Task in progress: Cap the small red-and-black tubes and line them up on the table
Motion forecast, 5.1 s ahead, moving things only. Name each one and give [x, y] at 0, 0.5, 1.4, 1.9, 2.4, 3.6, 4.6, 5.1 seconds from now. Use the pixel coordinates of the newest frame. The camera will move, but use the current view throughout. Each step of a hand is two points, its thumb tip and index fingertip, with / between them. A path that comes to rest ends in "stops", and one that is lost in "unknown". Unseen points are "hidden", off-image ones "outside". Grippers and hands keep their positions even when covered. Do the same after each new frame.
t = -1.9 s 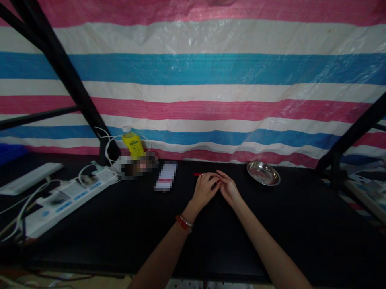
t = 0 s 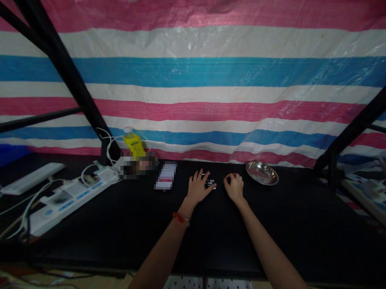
left hand: [215, 185]/[210, 172] [213, 183]/[211, 173] [202, 170]/[204, 166] [202, 170]/[205, 166] [210, 176]/[208, 170] [204, 173]/[202, 167] [228, 195]/[234, 190] [230, 198]/[232, 199]
right hand: [226, 179]/[226, 178] [222, 179]/[223, 175] [217, 183]/[214, 177] [217, 182]/[215, 176] [219, 181]/[217, 176] [229, 175]/[230, 172] [240, 189]/[238, 185] [235, 192]/[234, 190]

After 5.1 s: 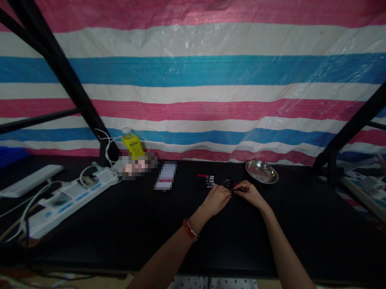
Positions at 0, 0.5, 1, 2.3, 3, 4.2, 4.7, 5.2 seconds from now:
left hand: [230, 197]/[232, 198] [228, 195]/[232, 195] [224, 193]/[229, 192] [225, 188]/[229, 190] [217, 187]/[214, 178] [215, 186]/[215, 183] stops
right hand: [235, 192]/[234, 189] [235, 188]/[234, 187] [233, 188]/[233, 187] [229, 185]/[229, 181] [234, 181]/[238, 178] [225, 178]/[229, 173] [223, 180]/[227, 175] [222, 181]/[224, 177]

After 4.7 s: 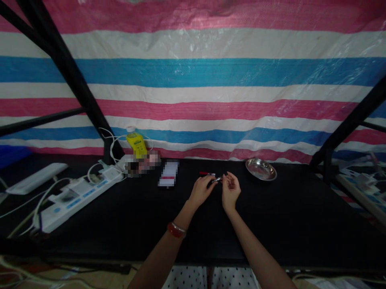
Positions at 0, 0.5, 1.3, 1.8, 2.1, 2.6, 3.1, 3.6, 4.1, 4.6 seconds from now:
black tube with silver tip: [213, 181] [213, 182] [212, 180] [209, 180] [208, 183] [208, 187] [204, 187] [204, 189] stops
thin red pen refill: [224, 177] [223, 178] [230, 183] [224, 180] [225, 180] [229, 184] [231, 185] [234, 183] hidden hidden
left hand: [216, 183]/[217, 179] [217, 183]/[218, 180] [214, 184]/[218, 179] [209, 181]/[213, 178] [208, 183]/[213, 178] [200, 188]/[204, 186] [195, 187]/[199, 183] [195, 189]/[200, 185] [193, 189]/[199, 188] [197, 187]/[200, 188]
right hand: [224, 176]/[227, 172] [223, 178]/[225, 174] [219, 181]/[222, 181] [224, 177]/[225, 179] [228, 177]/[227, 180] [221, 181]/[220, 185] [215, 184]/[216, 190] [232, 181]/[232, 186] [231, 186]/[232, 186] [231, 190]/[229, 190]

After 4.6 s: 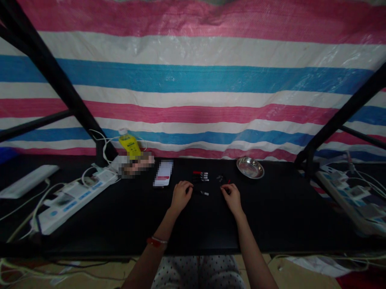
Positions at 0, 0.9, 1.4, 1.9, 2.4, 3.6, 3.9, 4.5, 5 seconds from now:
left hand: [191, 187]/[194, 187] [221, 189]/[225, 188] [221, 186]/[226, 185] [220, 186]/[224, 185] [221, 186]/[225, 186] [226, 196]/[229, 191] [225, 194]/[227, 194] [221, 193]/[222, 194] [223, 192]/[227, 189]
right hand: [222, 188]/[221, 187] [235, 182]/[236, 182] [229, 180]/[229, 178] [227, 182]/[229, 179] [225, 183]/[227, 181] [232, 184]/[233, 183] [231, 183]/[231, 183] [227, 184]/[227, 183] [223, 184]/[222, 182]

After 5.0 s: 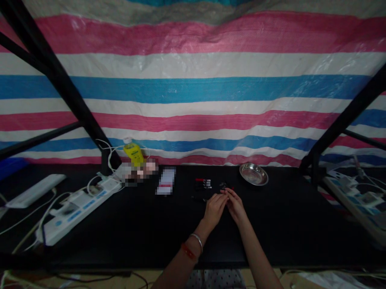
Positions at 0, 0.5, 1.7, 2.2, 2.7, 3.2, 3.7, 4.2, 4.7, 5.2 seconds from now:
left hand: [226, 200]/[231, 197] [228, 203]/[233, 198] [221, 206]/[225, 200] [205, 215]/[210, 215] [200, 191]/[201, 188] stops
right hand: [226, 192]/[226, 189] [228, 193]/[227, 190] [226, 201]/[224, 195] [241, 216]/[239, 208] [226, 195]/[226, 189] [219, 190]/[218, 184] [218, 190]/[216, 186] [217, 191]/[214, 187] [217, 191]/[216, 183] [212, 193]/[215, 180]

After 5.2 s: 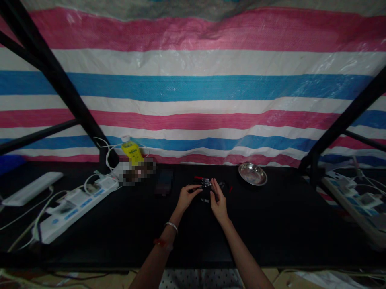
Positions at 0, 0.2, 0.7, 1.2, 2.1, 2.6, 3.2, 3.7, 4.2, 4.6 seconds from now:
left hand: [202, 190]/[202, 186] [203, 191]/[202, 186] [203, 193]/[202, 191] [199, 189]/[201, 188] [193, 190]/[196, 187] [202, 201]/[202, 193] [204, 198]/[201, 191] [179, 180]/[174, 175] [203, 196]/[202, 189] [205, 193]/[204, 186]
right hand: [211, 192]/[214, 180] [212, 191]/[213, 185] [216, 189]/[219, 188] [217, 188]/[217, 186] [213, 195]/[209, 194] [218, 192]/[214, 191] [223, 191]/[224, 185] [223, 192]/[221, 187] [225, 191]/[225, 187] [229, 190]/[232, 187]

